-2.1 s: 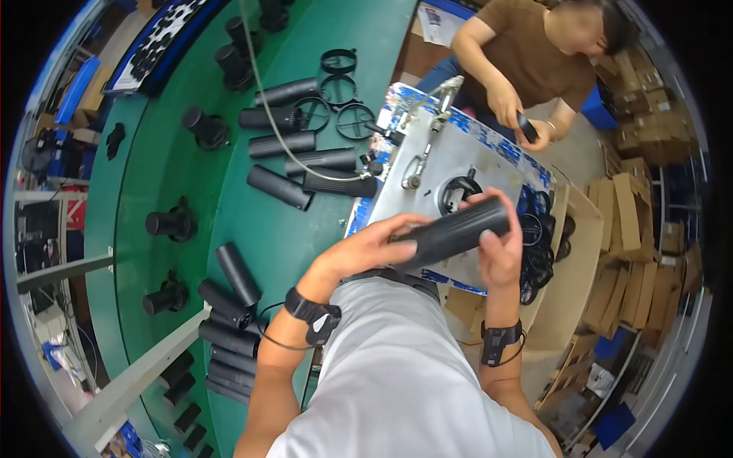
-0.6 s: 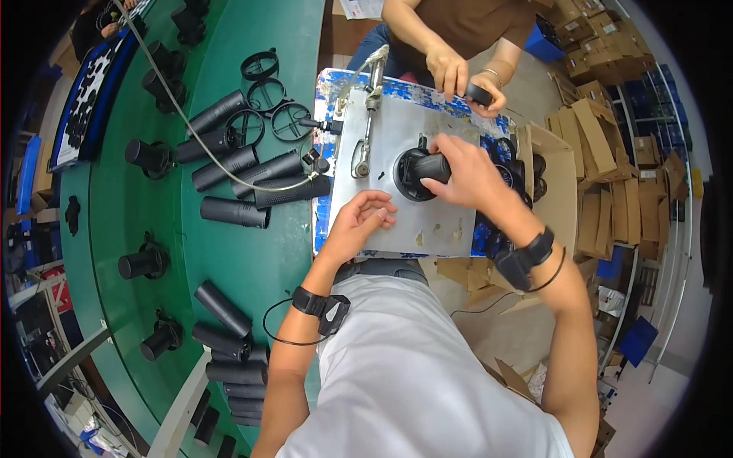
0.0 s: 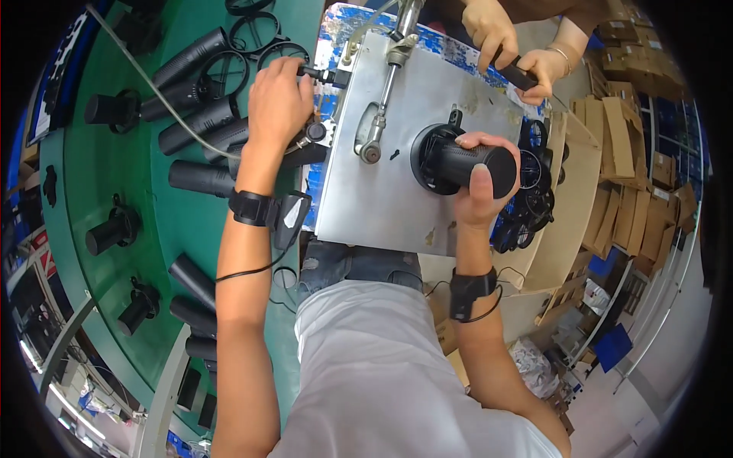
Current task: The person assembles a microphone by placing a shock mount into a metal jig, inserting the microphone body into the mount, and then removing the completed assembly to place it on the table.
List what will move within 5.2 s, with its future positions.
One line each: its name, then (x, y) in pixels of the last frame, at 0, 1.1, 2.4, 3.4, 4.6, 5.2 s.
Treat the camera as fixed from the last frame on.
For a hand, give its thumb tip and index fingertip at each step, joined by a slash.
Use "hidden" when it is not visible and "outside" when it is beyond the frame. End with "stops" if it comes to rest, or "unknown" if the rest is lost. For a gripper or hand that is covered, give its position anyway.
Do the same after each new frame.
black cylindrical microphone body: (475, 167) (159, 227) (95, 236) stops
black ring shock mount: (436, 158) (190, 219) (113, 222) stops
black ring shock mount: (518, 73) (518, 73) (518, 73) (518, 73) (463, 140) (448, 159)
left hand: (306, 76)/(305, 63) (179, 257)/(141, 239) (195, 255)/(178, 246) (301, 127)/(294, 106) (448, 170)/(441, 166) (154, 319)/(144, 322)
right hand: (477, 165)/(489, 141) (269, 322)/(244, 211) (380, 266)/(373, 247) (417, 260)/(414, 247) (467, 133)/(480, 121) (516, 174)/(512, 163)

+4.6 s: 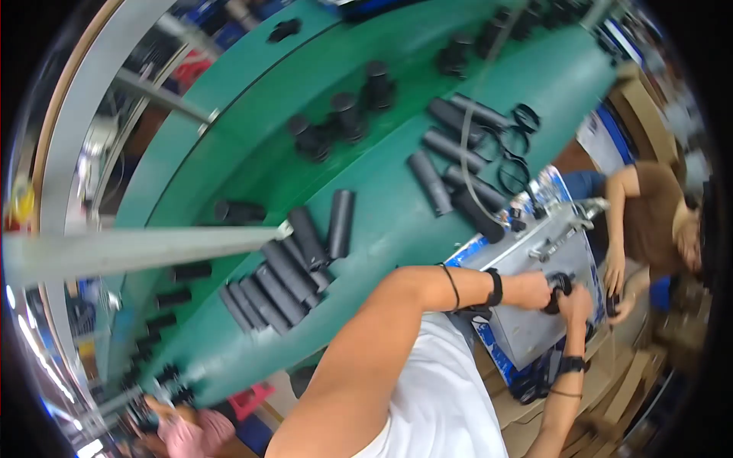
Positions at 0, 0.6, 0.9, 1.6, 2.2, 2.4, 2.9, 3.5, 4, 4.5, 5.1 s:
black cylindrical microphone body: (240, 212) (213, 233) (456, 228) (576, 329) (570, 300) (568, 303) (561, 307) (626, 357) (382, 161) (276, 150) (321, 137)
black ring shock mount: (557, 292) (554, 290) (554, 290) (554, 290) (554, 290) (554, 290) (554, 290) (620, 309) (404, 196) (292, 161) (332, 145)
left hand: (538, 303)/(536, 299) (251, 202)/(237, 192) (384, 224)/(405, 192) (549, 285)/(549, 301) (521, 267)/(523, 269) (526, 217)/(528, 213) (518, 189)/(509, 186) (525, 179)/(523, 168) (407, 192)/(394, 152) (295, 145)/(271, 145) (242, 169)/(220, 169)
right hand: (560, 290)/(569, 290) (573, 326)/(574, 320) (569, 317)/(572, 300) (588, 350)/(604, 318) (558, 301)/(581, 292) (557, 290)/(580, 296) (554, 293)/(575, 301) (645, 356)/(654, 338) (507, 273)/(528, 220) (512, 302)/(520, 280) (509, 328)/(514, 314)

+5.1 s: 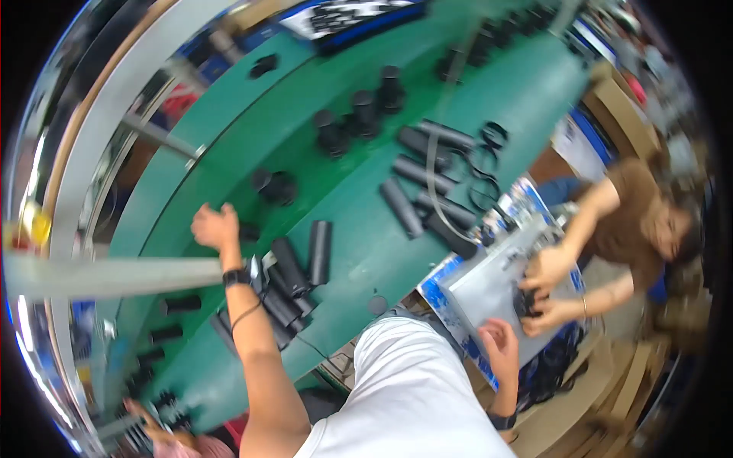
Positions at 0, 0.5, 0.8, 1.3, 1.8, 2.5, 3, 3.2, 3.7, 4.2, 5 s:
black cylindrical microphone body: (244, 232) (248, 231) (352, 248) stops
left hand: (223, 207)/(204, 208) (218, 212)/(202, 208) (308, 192)/(306, 185) (475, 211)/(476, 202) (481, 261)/(484, 258) (484, 269)/(485, 266) (484, 270)/(486, 268) (482, 244)/(485, 241) (489, 180)/(485, 183) (492, 180)/(487, 183) (503, 311)/(508, 301)
right hand: (484, 336)/(488, 322) (477, 343)/(479, 336) (488, 346)/(488, 339) (490, 346)/(490, 340) (488, 338)/(489, 334) (488, 339)/(488, 335) (474, 341)/(474, 336) (479, 342)/(479, 337) (487, 344)/(487, 339) (487, 344)/(487, 338) (524, 292)/(542, 293)

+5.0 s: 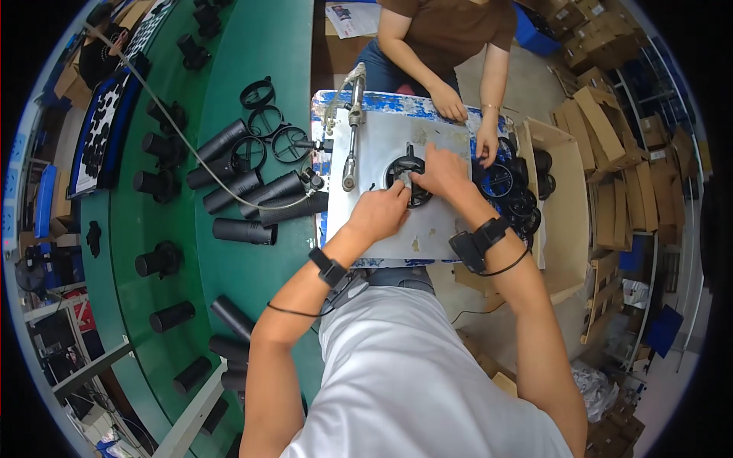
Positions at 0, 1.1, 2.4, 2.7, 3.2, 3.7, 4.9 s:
black cylindrical microphone body: (172, 317) (172, 317) (455, 170) (433, 169) (431, 170) (414, 171) (247, 235)
left hand: (406, 211)/(402, 199) (158, 311)/(140, 324) (374, 202)/(387, 203) (368, 218)/(379, 210) (374, 226)/(384, 219) (332, 208)/(340, 201) (289, 247)/(250, 216)
right hand: (414, 174)/(433, 157) (459, 170)/(457, 173) (464, 182)/(474, 146) (444, 176)/(450, 146) (413, 173)/(432, 157) (413, 181)/(430, 157) (321, 287)/(299, 204)

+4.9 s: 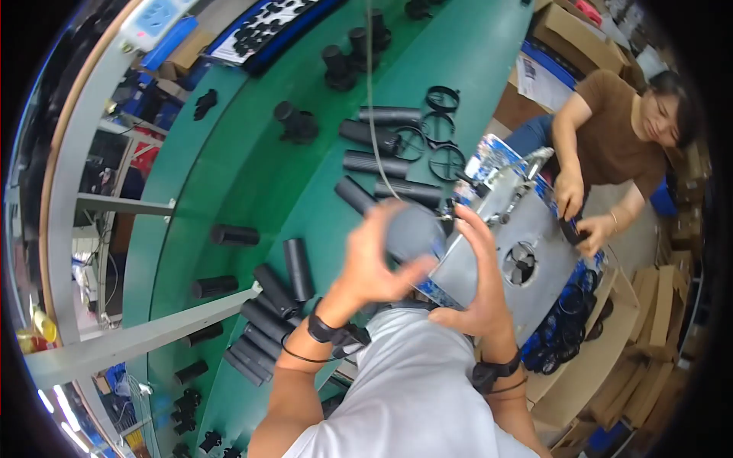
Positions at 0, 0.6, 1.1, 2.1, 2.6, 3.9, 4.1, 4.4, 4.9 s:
black cylindrical microphone body: (412, 235) (241, 186) (286, 147) stops
black ring shock mount: hidden (259, 189) (297, 154) stops
black ring shock mount: (573, 230) (573, 230) (573, 230) (573, 230) (573, 230) (519, 257) stops
black valve lever: (466, 179) (466, 179) (466, 179) (466, 179) (451, 168) (471, 176) stops
left hand: (420, 259)/(404, 212) (234, 176)/(218, 180) (323, 187)/(324, 184) (449, 236)/(447, 224) (448, 162)/(434, 152) (497, 262)/(510, 250) (499, 280)/(517, 266) (494, 275)/(498, 264) (500, 275)/(500, 273)
right hand: (433, 311)/(460, 236) (465, 322)/(465, 309) (478, 312)/(475, 307) (483, 312)/(481, 308) (500, 280)/(542, 267) (518, 267)/(538, 265) (520, 258)/(533, 261) (525, 257)/(532, 258) (522, 258)/(538, 266)

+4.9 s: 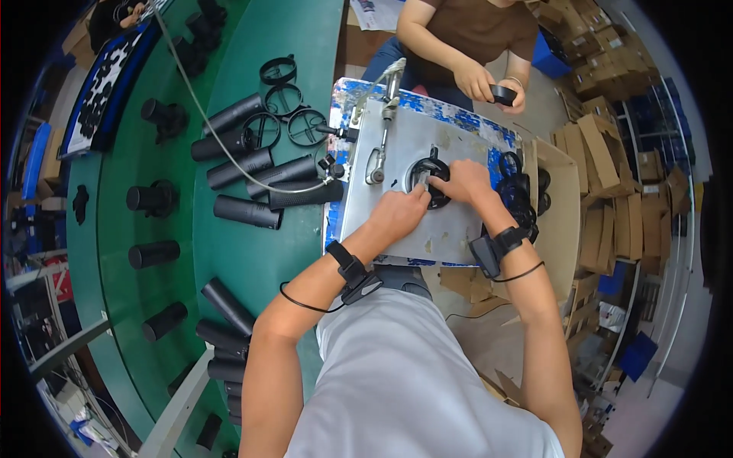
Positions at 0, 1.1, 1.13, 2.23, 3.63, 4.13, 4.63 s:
black cylindrical microphone body: (153, 253) (153, 253) (153, 253) (416, 179) (389, 134) (397, 137) (415, 139)
left hand: (420, 207)/(419, 205) (136, 267)/(122, 268) (134, 258)/(116, 260) (444, 265)/(444, 237) (440, 247)/(448, 239) (440, 253)/(449, 244) (435, 255)/(446, 247)
right hand: (434, 179)/(455, 179) (480, 224)/(479, 238) (480, 223)/(479, 237) (501, 218)/(486, 182) (457, 190)/(471, 159) (446, 198)/(480, 179) (447, 207)/(454, 171)

